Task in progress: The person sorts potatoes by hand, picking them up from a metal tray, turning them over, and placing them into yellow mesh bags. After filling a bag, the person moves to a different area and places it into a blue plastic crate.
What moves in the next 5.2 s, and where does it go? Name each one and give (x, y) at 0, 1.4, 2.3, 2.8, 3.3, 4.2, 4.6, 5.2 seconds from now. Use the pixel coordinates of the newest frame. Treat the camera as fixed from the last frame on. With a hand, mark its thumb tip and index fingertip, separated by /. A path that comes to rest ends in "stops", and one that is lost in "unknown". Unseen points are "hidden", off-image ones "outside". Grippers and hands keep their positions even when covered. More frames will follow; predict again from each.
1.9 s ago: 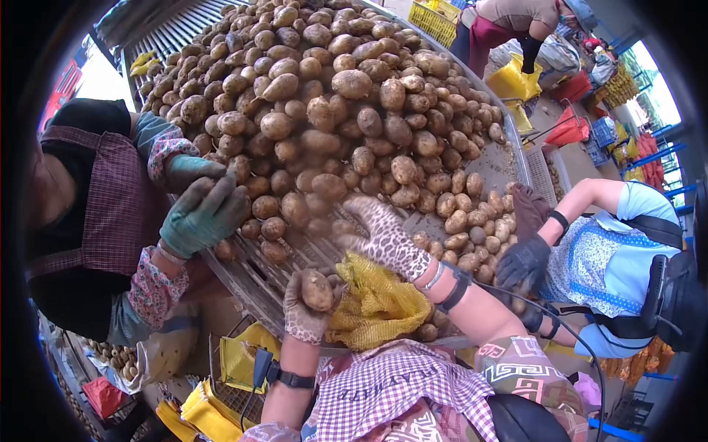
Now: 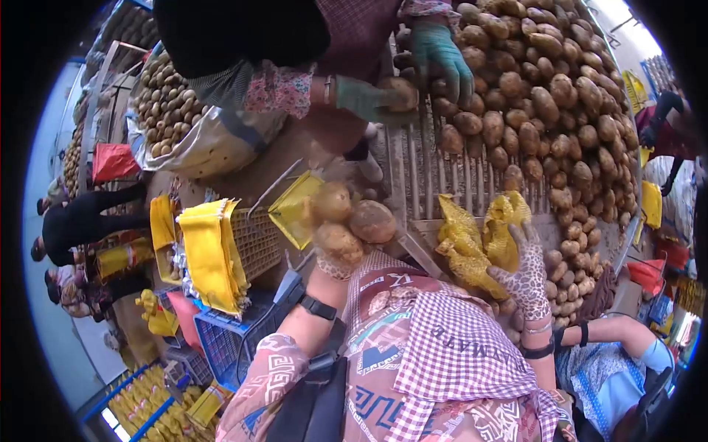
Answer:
crumpled empty yellow mesh bag: (482, 243) (530, 246) stops
yellow mesh bag of potatoes: (301, 210) (301, 210) (301, 210) (301, 210) (297, 206) (274, 207) (262, 217) (255, 228)
oval brown potato: (337, 244) (267, 203) (256, 257) (292, 244) (271, 239) (238, 256) (233, 232) (209, 224)
left hand: (307, 205)/(342, 185) (254, 205)/(266, 193) (260, 226)/(265, 247) (298, 220)/(297, 220) (280, 217)/(286, 226) (246, 235)/(253, 244) (238, 210)/(246, 215) (208, 201)/(223, 196)
right hand: (493, 269)/(515, 226) (508, 311)/(525, 300) (297, 281)/(306, 270) (287, 259)/(285, 265) (312, 297)/(325, 301) (275, 229)/(274, 236) (264, 235)/(264, 244) (251, 257)/(254, 264)

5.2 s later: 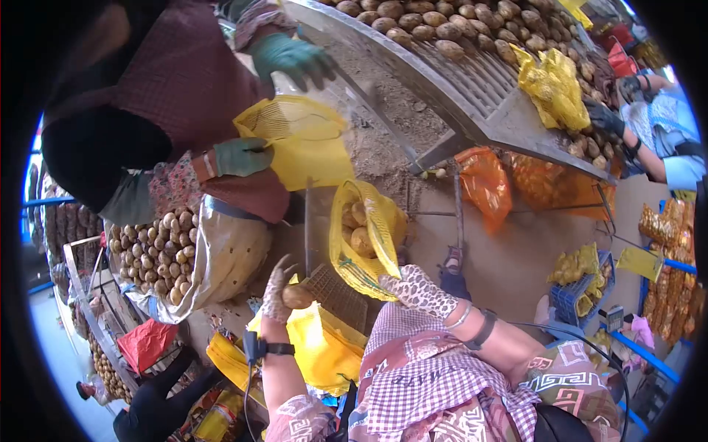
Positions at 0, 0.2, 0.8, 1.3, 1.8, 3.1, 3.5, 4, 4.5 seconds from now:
yellow mesh bag of potatoes: (367, 234) (382, 249) (483, 294) (569, 322) (582, 302) (559, 288) (571, 287) (560, 285) (558, 284)
oval brown potato: (297, 296) (291, 318) (378, 315) (503, 307) (563, 262) (571, 284) (574, 282) hidden hidden
left hand: (279, 270)/(289, 258) (271, 301)/(287, 290) (411, 303)/(411, 309) (533, 302)/(528, 308) (588, 258)/(580, 263) (592, 272)/(587, 281) (590, 282)/(586, 284) (556, 283)/(552, 278) (557, 288)/(552, 286)
right hand: (379, 278)/(382, 287) (378, 299)/(388, 303) (469, 309)/(462, 317) (561, 322)/(555, 325) (576, 309)/(574, 309) (556, 289)/(554, 291) (572, 290)/(567, 291) (567, 296)/(563, 296) (566, 291)/(564, 290)

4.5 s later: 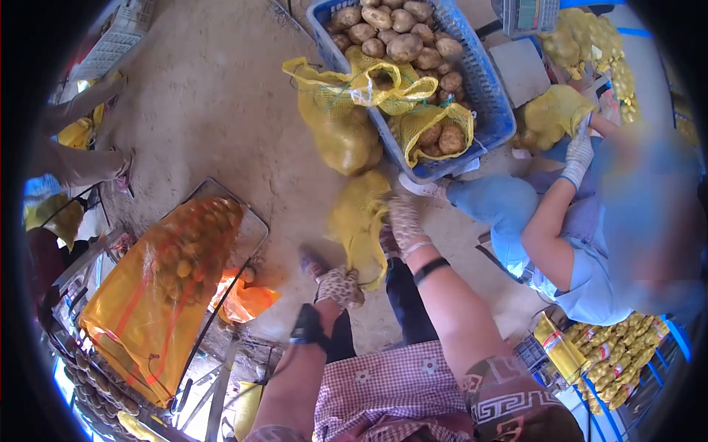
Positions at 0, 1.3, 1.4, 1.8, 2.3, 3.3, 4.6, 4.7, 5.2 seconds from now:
crumpled empty yellow mesh bag: (137, 429) (137, 429) (137, 429) (137, 429) (137, 429) (137, 429) outside outside outside
yellow mesh bag of potatoes: (361, 219) (362, 188) (362, 188) (362, 188) hidden hidden hidden hidden hidden
oval brown potato: hidden (363, 317) (379, 328) outside outside outside hidden hidden hidden
large muddy potato: hidden hidden hidden hidden hidden hidden (117, 430) (117, 430) outside
left hand: (353, 272)/(348, 272) (337, 377)/(329, 338) (342, 406)/(324, 370) outside outside outside outside/(173, 440) outside/(167, 441) outside
right hand: (381, 205)/(381, 198) (360, 314)/(351, 298) (370, 350)/(361, 327) outside outside outside (129, 434)/(120, 430) (121, 427)/(111, 425) (120, 440)/(123, 434)

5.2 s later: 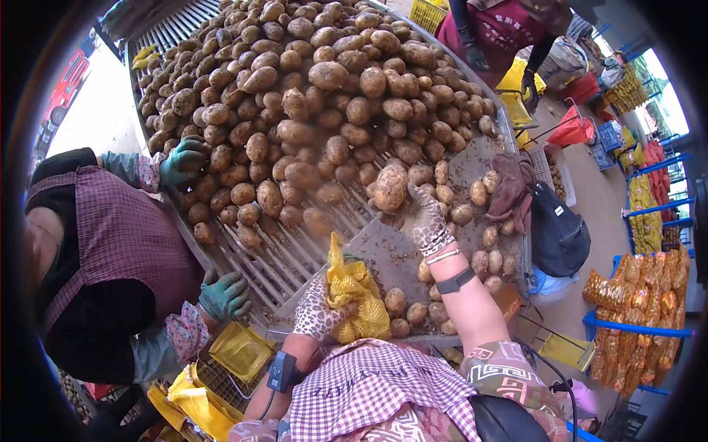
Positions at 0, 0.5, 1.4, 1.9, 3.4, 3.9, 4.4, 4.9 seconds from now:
crumpled empty yellow mesh bag: (354, 296) (342, 329) (360, 292) (393, 291) (406, 273) (460, 259) (512, 314) (420, 284)
large muddy potato: (391, 187) (304, 305) (289, 325) (339, 329) (262, 354) (237, 350) hidden hidden
left hand: (357, 308)/(339, 276) (279, 290)/(294, 269) (261, 309)/(296, 302) (318, 307)/(336, 289) (240, 340)/(264, 330) (232, 345)/(231, 344) (364, 322)/(363, 300) (406, 313)/(397, 280)
right hand: (411, 180)/(389, 176) (341, 284)/(352, 237) (361, 273)/(363, 261) (397, 271)/(393, 253) (414, 258)/(422, 242) (479, 254)/(491, 238) (529, 311)/(540, 287) (431, 309)/(449, 283)

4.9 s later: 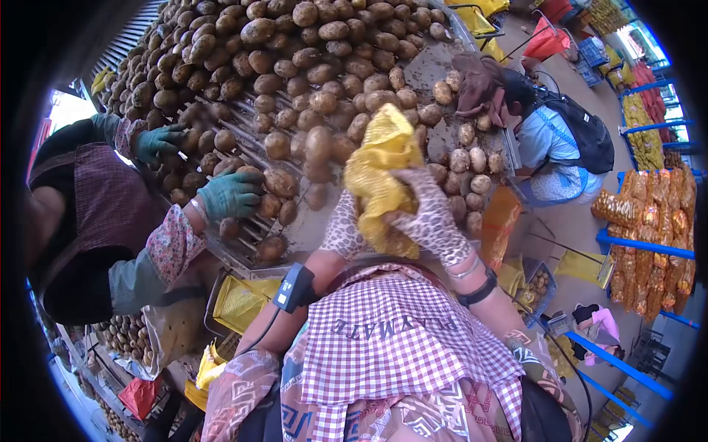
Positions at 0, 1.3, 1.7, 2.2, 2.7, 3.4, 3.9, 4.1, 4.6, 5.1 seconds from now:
crumpled empty yellow mesh bag: (383, 179) (387, 185) (429, 180) (424, 158) (438, 188) (440, 151) stops
round tan potato: hidden hidden hidden hidden (305, 224) (307, 257) (316, 261) (318, 290) (253, 333) hidden
long tan potato: (319, 146) (319, 146) (319, 146) (319, 146) (319, 146) (319, 146) (326, 186) (323, 252) (237, 318) hidden
left hand: (380, 219)/(364, 186) (331, 205)/(334, 196) (353, 184)/(345, 159) (361, 193)/(349, 166) (290, 226)/(300, 209) (285, 234)/(303, 228) (286, 232)/(316, 210) (289, 258)/(312, 240) (229, 325)/(225, 320) (235, 321)/(228, 318)
right hand: (398, 201)/(413, 169) (395, 178)/(402, 164) (446, 168)/(449, 162) (431, 159)/(441, 140) (446, 201)/(444, 179) (360, 157)/(348, 116) (328, 189)/(302, 175) (330, 242)/(308, 208) (339, 168)/(323, 143) (352, 176)/(348, 169)

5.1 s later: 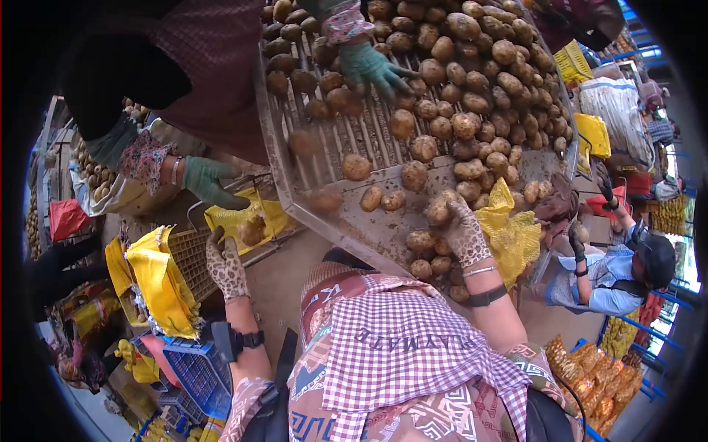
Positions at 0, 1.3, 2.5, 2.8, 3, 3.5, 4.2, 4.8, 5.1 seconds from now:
crumpled empty yellow mesh bag: (507, 234) (507, 234) (484, 248) (486, 255) (504, 231) stops
brown potato: hidden (431, 157) (243, 216) (235, 229) hidden hidden hidden hidden hidden
round tan potato: hidden hidden hidden hidden hidden (451, 200) (418, 223) (390, 209) (332, 253)
round brown potato: hidden hidden hidden hidden hidden hidden (443, 206) (393, 172) (327, 214)
large oblong potato: hidden hidden hidden hidden hidden hidden hidden (442, 161) (366, 229)
left hand: (234, 236)/(226, 226) (370, 178)/(358, 155) (219, 211)/(231, 211) (225, 216)/(232, 218) (261, 226)/(276, 230) (448, 179)/(451, 188) (432, 195)/(441, 196) (369, 163)/(409, 163) (308, 209)/(345, 196)
right hand: (446, 201)/(441, 192) (427, 161)/(426, 141) (455, 274)/(452, 249) (459, 260)/(462, 238) (504, 191)/(508, 188) (454, 199)/(467, 176) (486, 174)/(491, 162) (458, 158)/(447, 146) (423, 179)/(428, 155)

